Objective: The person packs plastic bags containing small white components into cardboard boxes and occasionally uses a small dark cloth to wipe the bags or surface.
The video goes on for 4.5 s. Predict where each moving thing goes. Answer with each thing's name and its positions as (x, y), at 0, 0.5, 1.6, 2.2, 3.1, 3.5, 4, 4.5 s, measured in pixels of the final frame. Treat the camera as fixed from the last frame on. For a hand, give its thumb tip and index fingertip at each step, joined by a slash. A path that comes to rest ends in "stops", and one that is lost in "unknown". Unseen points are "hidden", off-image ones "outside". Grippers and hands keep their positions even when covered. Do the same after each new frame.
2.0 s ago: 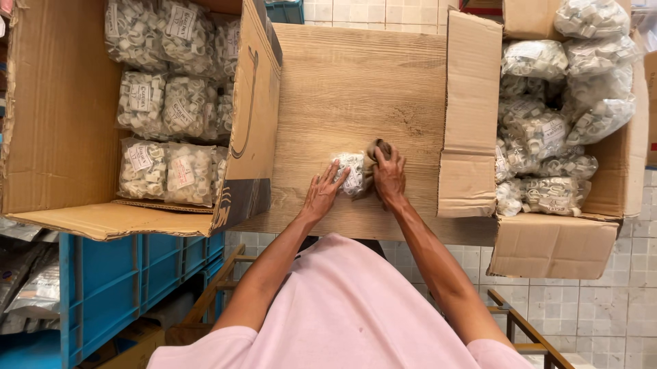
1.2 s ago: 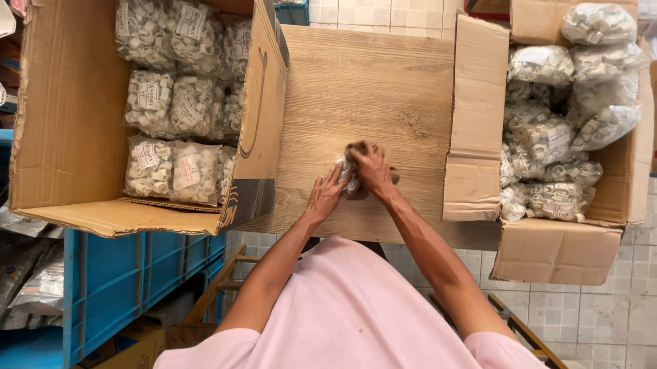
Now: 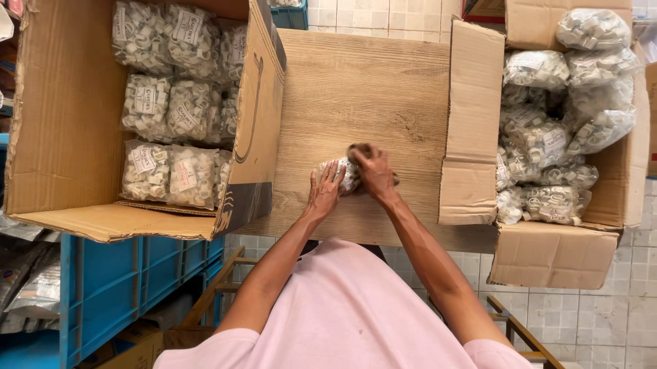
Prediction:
clear bag of white clips: (342, 175) (342, 173) (362, 191) (337, 181) (210, 24) (248, 46) (216, 25) (222, 37)
dark brown cloth: (368, 166) (362, 178) (386, 184) stops
left hand: (343, 190)/(344, 168) (342, 188)/(344, 166) (348, 217)/(356, 200) (328, 211)/(343, 200) (202, 45)/(225, 32) (227, 80)/(235, 29) (231, 67)/(228, 21) (202, 98)/(183, 39)
right hand: (358, 166)/(351, 152) (359, 173)/(357, 156) (359, 193)/(367, 176) (358, 172)/(353, 142) (233, 25)/outside (291, 93)/(288, 59) (244, 100)/(244, 61) (187, 90)/(195, 48)

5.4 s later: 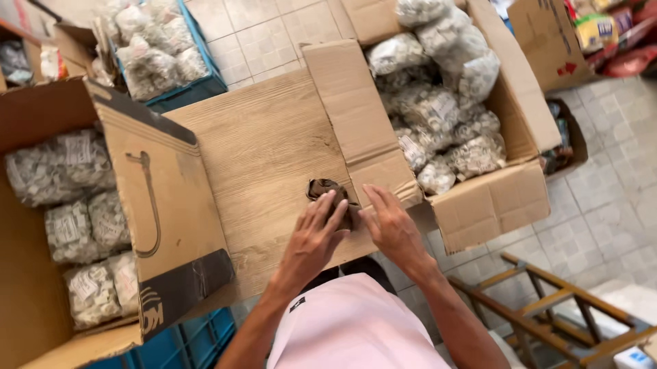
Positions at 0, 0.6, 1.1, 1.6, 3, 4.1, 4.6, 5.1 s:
dark brown cloth: (328, 197) (328, 197) (328, 197) (328, 197) (328, 197) (324, 213) stops
clear bag of white clips: (396, 54) (396, 54) (396, 56) (403, 116) (285, 223) (283, 224) (285, 224) (289, 214)
left hand: (350, 233)/(349, 202) (397, 134)/(407, 110) (385, 65)/(397, 35) (388, 119)/(395, 91) (274, 238)/(266, 217) (288, 248)/(277, 219) (293, 247)/(280, 219) (299, 238)/(280, 212)
right hand: (359, 212)/(361, 185) (428, 157)/(432, 140) (406, 86)/(407, 80) (416, 110)/(415, 100) (296, 234)/(301, 220) (321, 211)/(309, 196) (319, 211)/(308, 197) (288, 228)/(298, 222)

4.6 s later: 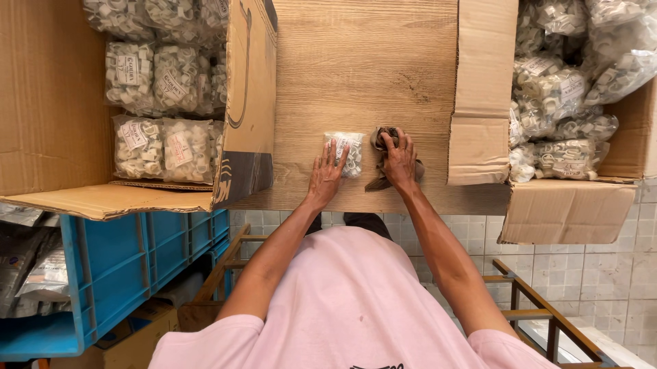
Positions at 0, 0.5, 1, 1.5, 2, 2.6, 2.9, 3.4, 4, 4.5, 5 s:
dark brown cloth: (394, 159) (399, 157) (399, 157) (399, 157) (395, 161) (383, 150) (384, 148) (394, 148) (391, 149) (385, 146) (402, 157)
clear bag of white clips: (344, 154) (356, 146) (337, 147) (353, 148) (352, 149) (351, 147) (350, 147) (352, 147) (352, 147) (350, 148) (353, 143)
left hand: (345, 179)/(348, 147) (358, 172)/(353, 139) (323, 164)/(326, 142) (343, 171)/(352, 150) (338, 170)/(356, 152) (337, 170)/(356, 154) (338, 170)/(357, 153) (340, 169)/(357, 153) (340, 169)/(358, 152) (339, 170)/(357, 154) (347, 170)/(360, 156)
right hand: (387, 154)/(383, 135) (355, 158)/(366, 156) (340, 169)/(344, 156) (357, 166)/(367, 148) (385, 152)/(381, 131) (376, 146)/(366, 133) (377, 143)/(364, 130) (389, 138)/(375, 125) (386, 141)/(372, 130) (377, 145)/(358, 137) (394, 148)/(378, 138)

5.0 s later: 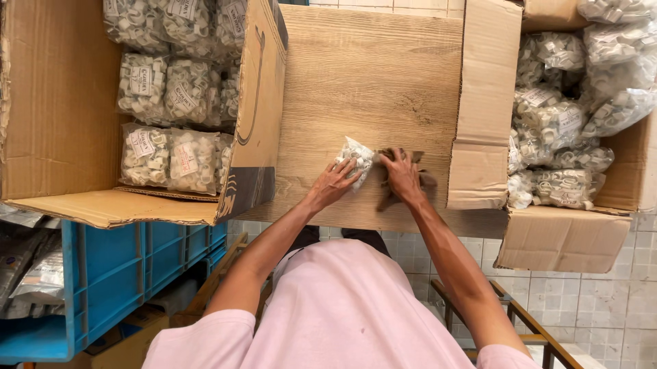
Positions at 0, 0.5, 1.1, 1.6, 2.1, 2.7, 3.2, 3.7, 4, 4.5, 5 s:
dark brown cloth: (401, 177) (390, 171) (390, 172) (395, 176) (385, 175) (387, 169) (385, 168) (394, 175) (389, 177) (398, 183) (389, 188)
left hand: (347, 187)/(360, 174) (345, 183)/(359, 175) (342, 180)/(358, 175) (339, 179)/(360, 173) (339, 179)/(360, 173) (347, 174)/(360, 160) (356, 184)/(357, 154) (344, 180)/(351, 150) stops
right hand: (394, 167)/(379, 157) (386, 166)/(369, 154) (382, 164)/(367, 155) (395, 168)/(383, 153) (382, 168)/(367, 154) (391, 163)/(378, 150) (384, 164)/(370, 154) (391, 168)/(378, 158) (383, 172)/(366, 164) (391, 178)/(376, 170) (374, 188)/(365, 185)

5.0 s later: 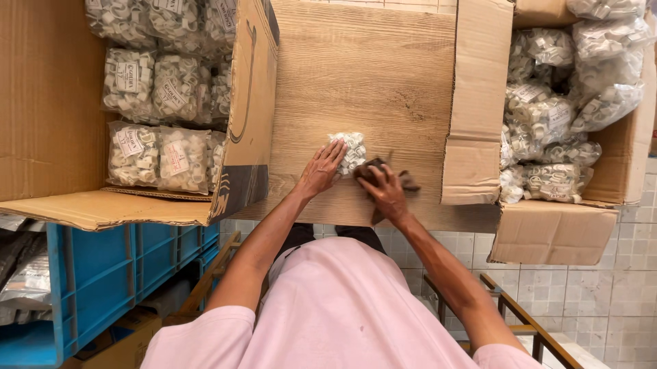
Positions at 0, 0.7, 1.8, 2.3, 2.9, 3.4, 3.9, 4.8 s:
dark brown cloth: (383, 184) (379, 164) (376, 167) (375, 163) (381, 161) (385, 163) (371, 166) (365, 164)
left hand: (339, 176)/(346, 147) (337, 177)/(346, 148) (354, 179)/(355, 152) (339, 176)/(355, 159) (336, 174)/(356, 160) stops
right hand: (368, 185)/(360, 181) (380, 159)/(367, 144) (379, 162)/(371, 148) (378, 160)/(363, 146) (385, 160)/(370, 144) (391, 160)/(378, 145) (376, 166)/(359, 150) (371, 163)/(354, 149)

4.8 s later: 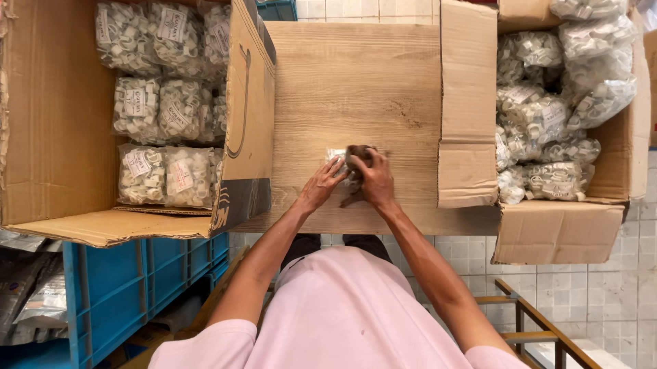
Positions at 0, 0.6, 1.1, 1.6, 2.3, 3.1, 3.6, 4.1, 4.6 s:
dark brown cloth: (362, 173) (371, 174) (385, 177) (370, 177) (395, 171) (395, 171) (391, 170) stops
clear bag of white clips: (342, 166) (341, 163) (344, 166) (346, 169) (346, 168) (353, 176) (346, 149) (343, 149) (345, 163)
left hand: (333, 182)/(350, 173) (346, 186)/(351, 170) (335, 189)/(343, 163) (337, 188)/(347, 164) (335, 191)/(345, 170) (343, 183)/(356, 172) (333, 186)/(347, 164) stops
right hand: (369, 171)/(351, 159) (377, 172)/(359, 160) (382, 170)/(371, 163) (372, 174)/(355, 163) (354, 191)/(363, 175) (360, 182)/(366, 179) (377, 170)/(381, 152) (373, 173)/(385, 145) (376, 176)/(382, 150)

